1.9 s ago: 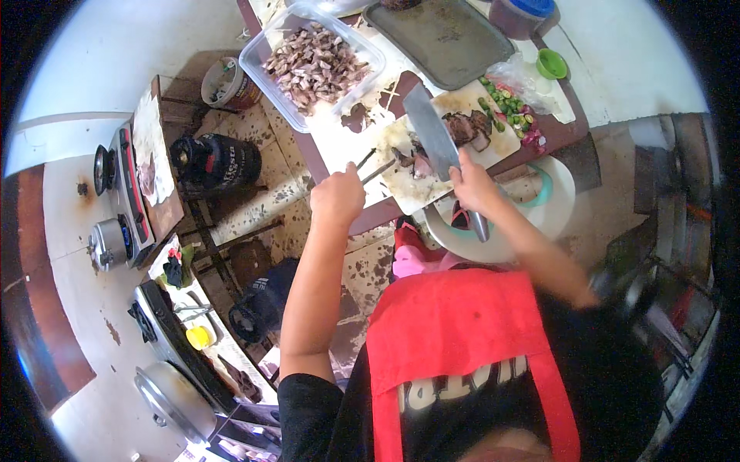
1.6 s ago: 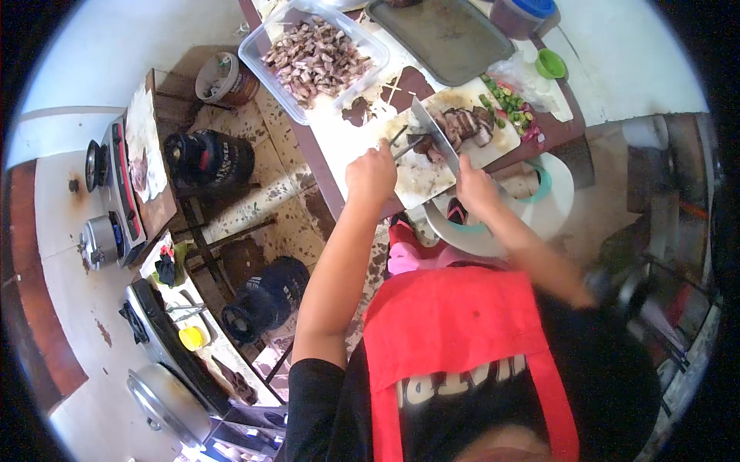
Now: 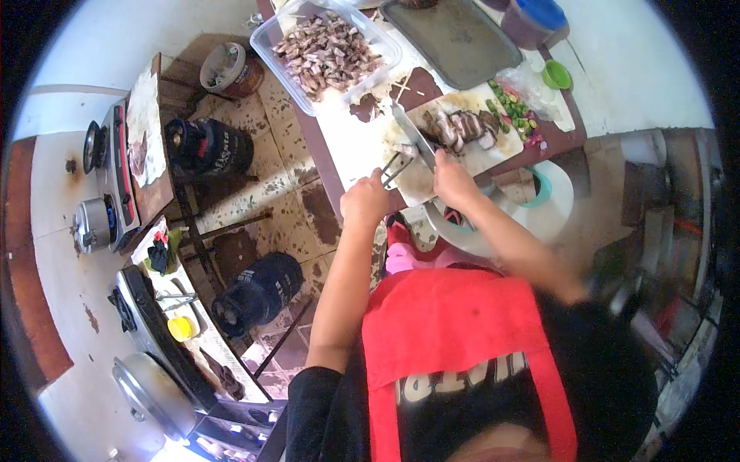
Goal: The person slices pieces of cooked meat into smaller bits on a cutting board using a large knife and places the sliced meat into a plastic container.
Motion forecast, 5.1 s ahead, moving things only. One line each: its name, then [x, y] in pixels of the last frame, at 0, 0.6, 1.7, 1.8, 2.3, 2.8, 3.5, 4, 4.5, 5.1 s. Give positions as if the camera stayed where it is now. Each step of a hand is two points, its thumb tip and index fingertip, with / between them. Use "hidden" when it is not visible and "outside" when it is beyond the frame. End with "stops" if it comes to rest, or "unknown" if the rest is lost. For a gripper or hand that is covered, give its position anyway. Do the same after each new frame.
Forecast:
large steel cleaver: [419, 142] [436, 151] [423, 146] [411, 133] [416, 142] [413, 148] [406, 152] [418, 135] [415, 147] [464, 144]
metal tongs: [387, 172] [375, 115] [378, 108] stops
cooked meat slice: [407, 150] [402, 142] [414, 158] [414, 155] [405, 155] [403, 167] [397, 182] [409, 161] [401, 168] hidden
left hand: [375, 187]/[372, 173] [371, 128]/[358, 105] [412, 161]/[412, 156] [413, 160]/[411, 155] [408, 175]/[399, 164] [401, 170]/[396, 163] [400, 188]/[394, 180] [410, 167]/[404, 163] [396, 169]/[394, 164] [421, 157]/[418, 138]
right hand: [437, 170]/[439, 159] [451, 178]/[457, 165] [440, 187]/[444, 177] [432, 168]/[435, 160] [439, 181]/[442, 163] [438, 178]/[439, 164] [431, 180]/[433, 168] [447, 167]/[445, 157] [439, 179]/[440, 168] [481, 181]/[488, 170]

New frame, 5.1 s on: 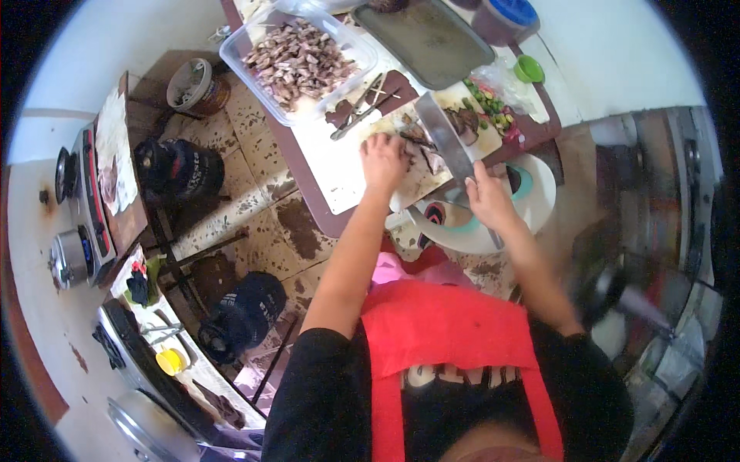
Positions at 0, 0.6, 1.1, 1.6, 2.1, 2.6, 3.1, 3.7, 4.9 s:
large steel cleaver: [449, 144] [436, 128] [418, 136] [418, 128] [397, 150] [392, 149] [390, 154] [465, 123] [397, 146]
cooked meat slice: hidden [424, 161] [398, 169] [398, 170] [396, 174] [384, 174] [380, 182] hidden hidden
cooked meat slice: hidden hidden hidden hidden hidden hidden hidden [420, 128] [397, 173]
left hand: [403, 161]/[399, 141] [442, 170]/[436, 156] [414, 180]/[406, 170] [405, 176]/[393, 167] [403, 186]/[396, 179] [385, 184]/[374, 173] [384, 192]/[370, 178] [425, 148]/[429, 138] [401, 179]/[396, 174]
right hand: [468, 180]/[473, 168] [455, 161]/[459, 152] [448, 158]/[447, 146] [445, 144]/[441, 134] [432, 175]/[429, 163] [430, 179]/[427, 167] [426, 182]/[423, 169] [477, 156]/[483, 148] [427, 178]/[427, 162]

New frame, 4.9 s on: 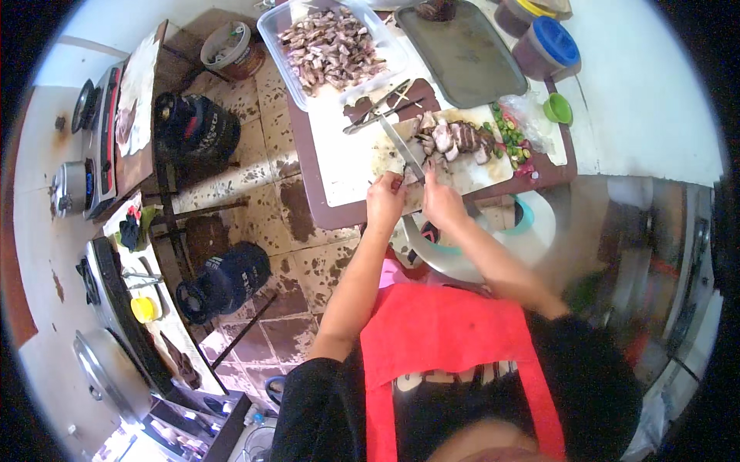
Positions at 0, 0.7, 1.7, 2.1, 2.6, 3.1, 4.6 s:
large steel cleaver: [406, 154] [412, 152] [460, 145] [411, 191] [416, 154] [413, 152] [432, 158]
cooked meat slice: hidden hidden [425, 119] [396, 107] [402, 166] [402, 175] hidden
left hand: [402, 187]/[399, 180] [400, 181]/[398, 179] [411, 120]/[410, 112] [392, 105]/[388, 100] [394, 175]/[389, 165] [393, 179]/[398, 169] [401, 166]/[403, 149]
right hand: [428, 192]/[432, 176] [427, 189]/[432, 173] [457, 187]/[466, 174] [444, 222]/[443, 211] [431, 191]/[437, 178] [421, 197]/[429, 180] [457, 196]/[455, 181]

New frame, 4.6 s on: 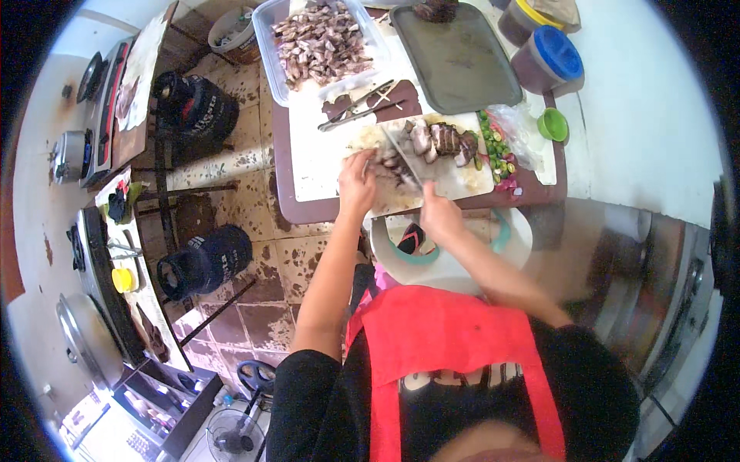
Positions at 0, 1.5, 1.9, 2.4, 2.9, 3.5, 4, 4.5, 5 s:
large steel cleaver: [407, 163] [495, 107] [449, 165] [448, 160] [446, 164] [426, 139] [421, 141] [422, 143] [418, 147]
thick cooked meat slices: hidden [446, 141] [392, 158] [389, 159] [398, 148] [404, 159] [410, 162] [408, 164] [396, 178]
left hand: [371, 168]/[376, 151] [441, 160]/[443, 125] [398, 167]/[398, 152] [386, 164]/[375, 148] [401, 153]/[393, 143] [403, 163]/[401, 158] [406, 169]/[406, 162] [407, 172]/[405, 163] [387, 178]/[383, 167]
right hand: [429, 205]/[428, 189] [501, 147]/[500, 133] [464, 205]/[468, 189] [458, 189]/[464, 179] [455, 195]/[462, 188] [432, 187]/[439, 169] [427, 186]/[433, 174] [427, 183]/[436, 174] [422, 187]/[431, 169]

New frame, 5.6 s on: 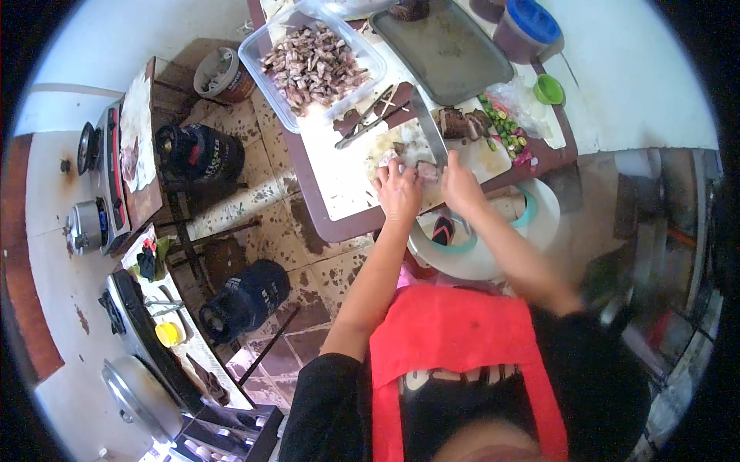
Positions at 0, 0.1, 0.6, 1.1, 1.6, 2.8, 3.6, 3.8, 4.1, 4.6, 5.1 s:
large steel cleaver: [431, 134] [425, 143] [426, 143] [418, 147] [417, 156] [413, 147] [408, 153] [404, 153] [402, 156] [413, 157] [448, 150]
thick cooked meat slices: [424, 171] [423, 170] [414, 172] [394, 158] [395, 161] [402, 172] [396, 176] [394, 175] [394, 183] [398, 179] hidden
left hand: [419, 182]/[414, 173] [417, 180]/[413, 172] [413, 182]/[409, 174] [376, 181]/[378, 167] [391, 172]/[387, 155] [393, 174]/[396, 165] [388, 187]/[385, 176] [388, 183]/[386, 176] [386, 187]/[383, 184] [396, 187]/[392, 179] [436, 158]/[401, 142]
right hand: [446, 172]/[451, 158] [442, 181]/[447, 168] [439, 183]/[445, 169] [432, 188]/[439, 171] [426, 194]/[434, 180] [419, 194]/[430, 175] [415, 199]/[422, 183] [416, 199]/[422, 182] [411, 201]/[419, 185] [430, 196]/[435, 184] [464, 177]/[468, 170]

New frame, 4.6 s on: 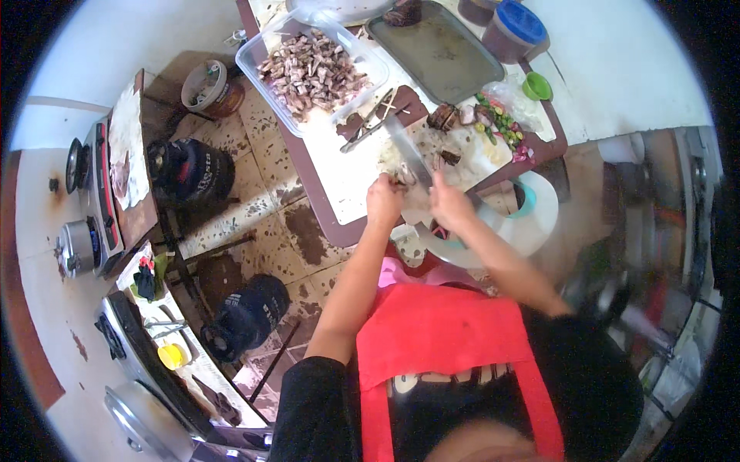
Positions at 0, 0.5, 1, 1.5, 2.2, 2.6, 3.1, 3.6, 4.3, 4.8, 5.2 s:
large steel cleaver: [413, 158] [445, 149] [378, 106] [466, 24] [452, 136] [445, 133] [410, 155] [426, 145] [413, 155] [431, 151] [413, 150]
dark-edged cooked meat slices: [443, 118] [443, 118] [443, 118] [434, 104] [438, 153] [410, 168] [402, 179] [411, 173] [411, 171] [404, 163] [402, 171]
left hand: [397, 189]/[392, 182] [435, 158]/[400, 145] [355, 93]/[343, 93] [437, 105]/[420, 80] [435, 170]/[428, 138] [413, 176]/[394, 152] [403, 193]/[389, 171] [408, 186]/[402, 172] [410, 185]/[403, 172] [399, 168]/[396, 158] [391, 170]/[385, 164]
right hand: [433, 194]/[436, 183] [462, 173]/[465, 167] [401, 140]/[400, 131] [484, 47]/[479, 41] [469, 163]/[470, 152] [464, 166]/[466, 149] [435, 190]/[436, 178] [442, 186]/[446, 170] [439, 196]/[438, 179] [456, 183]/[458, 172] [440, 182]/[437, 164]

